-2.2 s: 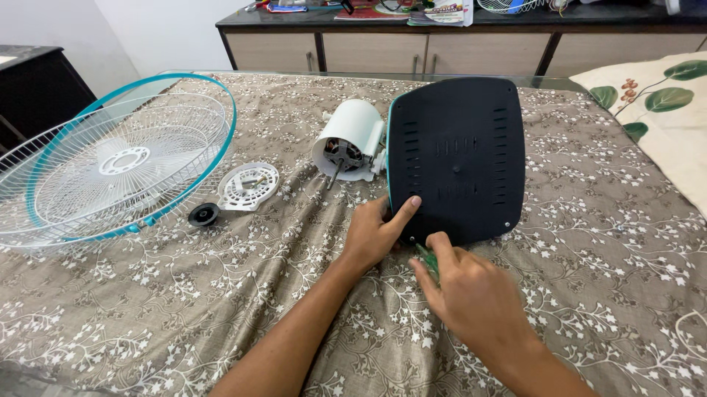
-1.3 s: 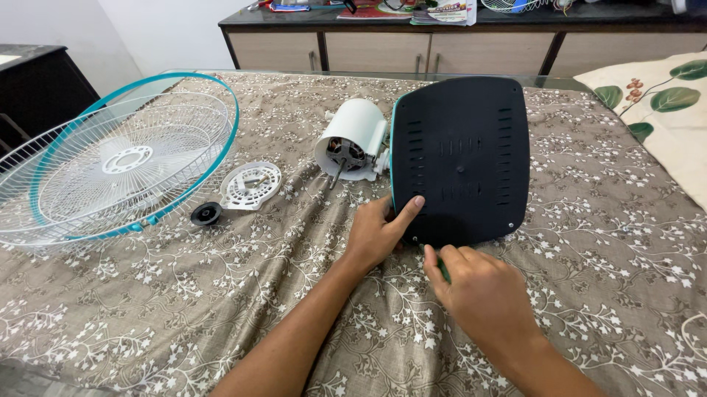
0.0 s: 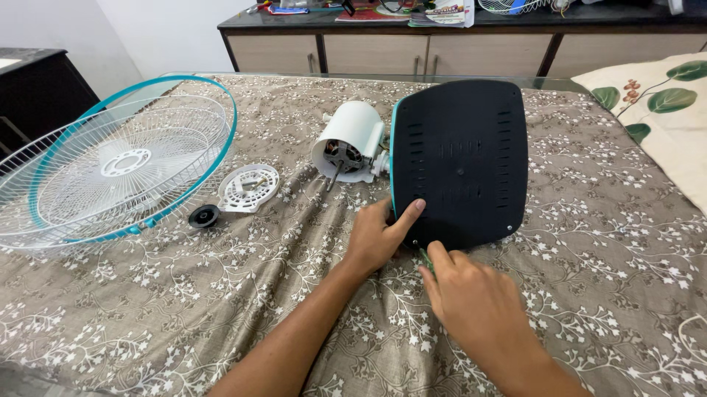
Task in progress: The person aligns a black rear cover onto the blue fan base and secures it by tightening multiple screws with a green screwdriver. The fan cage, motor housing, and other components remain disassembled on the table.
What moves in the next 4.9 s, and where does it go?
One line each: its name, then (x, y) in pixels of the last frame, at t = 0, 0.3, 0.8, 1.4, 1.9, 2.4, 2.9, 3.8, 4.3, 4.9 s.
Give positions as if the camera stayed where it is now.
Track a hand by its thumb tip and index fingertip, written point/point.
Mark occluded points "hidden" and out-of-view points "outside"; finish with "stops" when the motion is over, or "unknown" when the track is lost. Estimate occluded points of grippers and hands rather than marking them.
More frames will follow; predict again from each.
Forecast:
right hand: (422, 272)/(437, 263) (443, 279)/(440, 268) (450, 285)/(444, 276) (450, 269)/(446, 264) (444, 280)/(436, 265) (430, 250)/(432, 270) (448, 267)/(448, 271) (444, 276)/(441, 271) (426, 255)/(431, 264) (450, 265)/(442, 268)

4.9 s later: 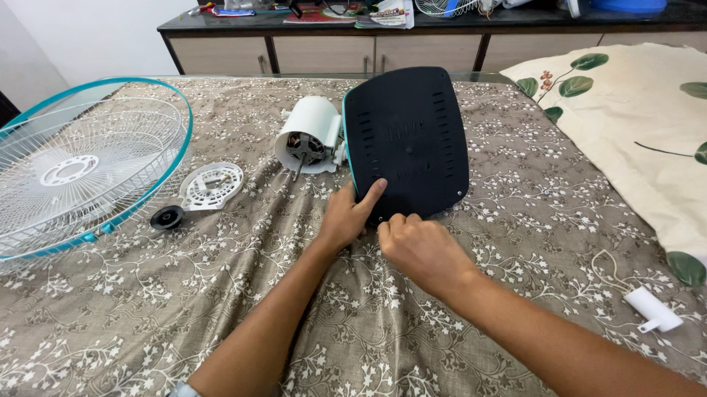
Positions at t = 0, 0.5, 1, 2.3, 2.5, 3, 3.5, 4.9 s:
fan base with black cover: (405, 144) (406, 145) (405, 145) (406, 144) (406, 145) (412, 144) (405, 149) (407, 169)
green screwdriver: hidden hidden hidden (391, 223) (405, 225) (454, 191) (486, 193) (496, 226)
small silver screw: (380, 219) (381, 220) (380, 219) (379, 219) (372, 235) stops
left hand: (384, 182)/(371, 197) (384, 181)/(372, 196) (384, 181)/(372, 199) (381, 182)/(371, 193) (375, 179)/(371, 197) (392, 223)/(372, 190) (385, 222)/(369, 181) (363, 176)/(355, 156)
right hand: (413, 232)/(406, 236) (388, 222)/(397, 230) (392, 227)/(402, 234) (390, 222)/(397, 238) (409, 223)/(406, 240) (440, 193)/(451, 210) (455, 191)/(467, 177) (548, 202)/(548, 180)

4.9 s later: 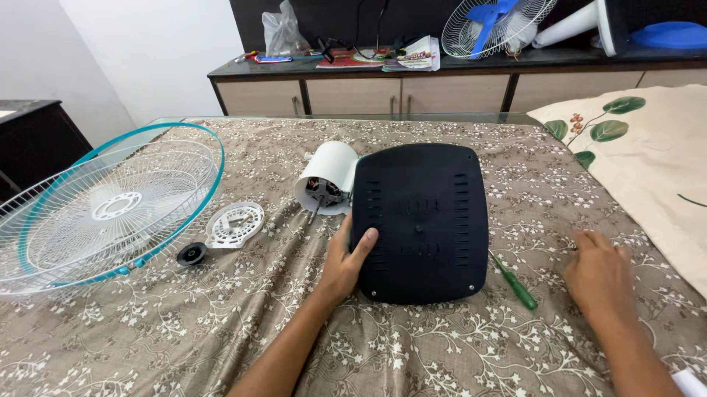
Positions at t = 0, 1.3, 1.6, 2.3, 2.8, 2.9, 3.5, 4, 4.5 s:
small silver screw: hidden hidden hidden (463, 155) (472, 155) (474, 157) (471, 154) (477, 158) (477, 158)
left hand: (373, 229)/(368, 206) (366, 225)/(354, 195) (370, 223)/(346, 181) (459, 157)/(455, 145) stops
right hand: (575, 257)/(576, 232) (476, 164)/(467, 155) (469, 149)/(462, 139) (472, 158)/(468, 134) (480, 159)/(479, 124) (480, 161)/(482, 125) (479, 157)/(479, 150) (474, 168)/(485, 153) (474, 167)/(484, 155)

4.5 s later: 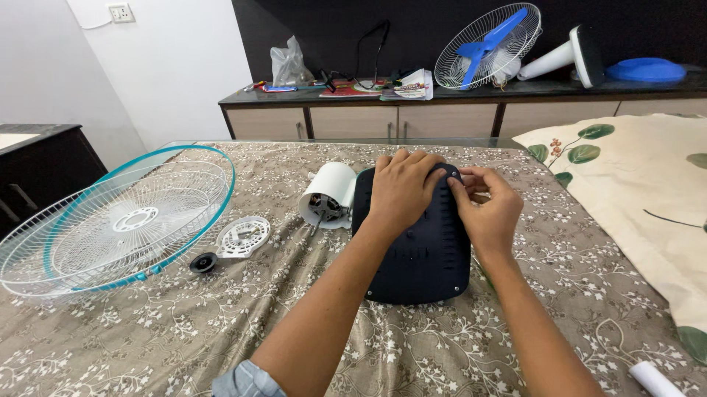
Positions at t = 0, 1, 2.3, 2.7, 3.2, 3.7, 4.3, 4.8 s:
green screwdriver: (489, 282) (530, 180) (500, 165) (499, 166) (492, 171) (499, 162) (484, 174) (468, 177)
left hand: (441, 171)/(438, 161) (455, 172)/(440, 164) (462, 180)/(439, 168) (464, 179)/(438, 168) (464, 179)/(440, 165) (463, 179)/(438, 167) (458, 177)/(441, 164) (458, 177)/(439, 165)
right hand: (452, 181)/(460, 171) (517, 187)/(525, 180) (494, 158)/(496, 158) (492, 160)/(492, 161) (479, 165)/(488, 163) (482, 154)/(499, 154) (478, 176)/(482, 167) (470, 183)/(486, 192)

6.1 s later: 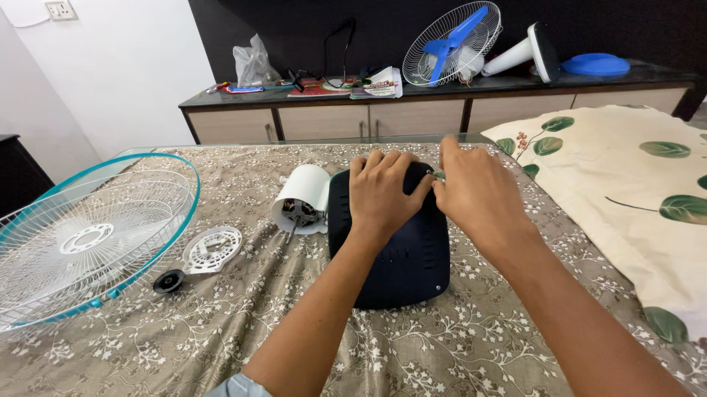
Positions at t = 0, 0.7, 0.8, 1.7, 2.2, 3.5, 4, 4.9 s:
green screwdriver: (440, 175) (441, 176) (440, 177) (443, 178) (436, 172) (454, 179) (453, 178) (447, 173)
left hand: (430, 176)/(414, 164) (430, 177)/(413, 165) (432, 179)/(411, 167) (441, 187)/(411, 167) (437, 187)/(411, 167) (446, 187)/(417, 167) stops
right hand: (439, 182)/(455, 172) (443, 184)/(454, 168) (446, 185)/(452, 171) (446, 187)/(453, 168) (436, 167)/(452, 174) (453, 191)/(464, 173) (448, 181)/(458, 179) (442, 178)/(454, 171)

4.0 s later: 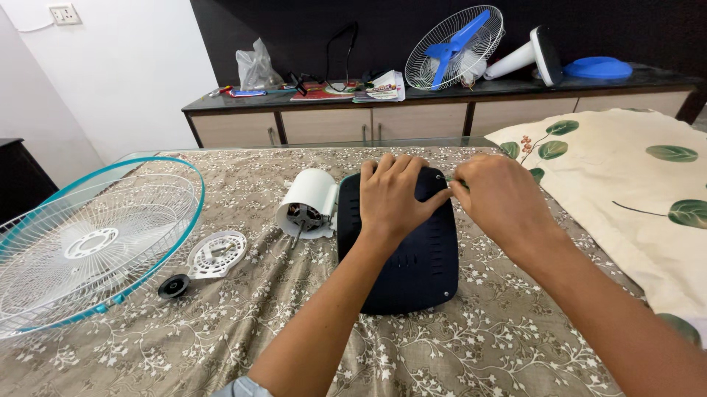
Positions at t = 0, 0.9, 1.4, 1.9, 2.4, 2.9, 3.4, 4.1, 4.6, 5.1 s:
right hand: (454, 186)/(464, 183) (448, 182)/(460, 175) (451, 185)/(470, 171) (455, 183)/(465, 177) (453, 166)/(469, 179) (458, 169)/(463, 170) (461, 190)/(463, 175) (465, 182)/(470, 181) (462, 186)/(472, 179) (464, 179)/(473, 191)

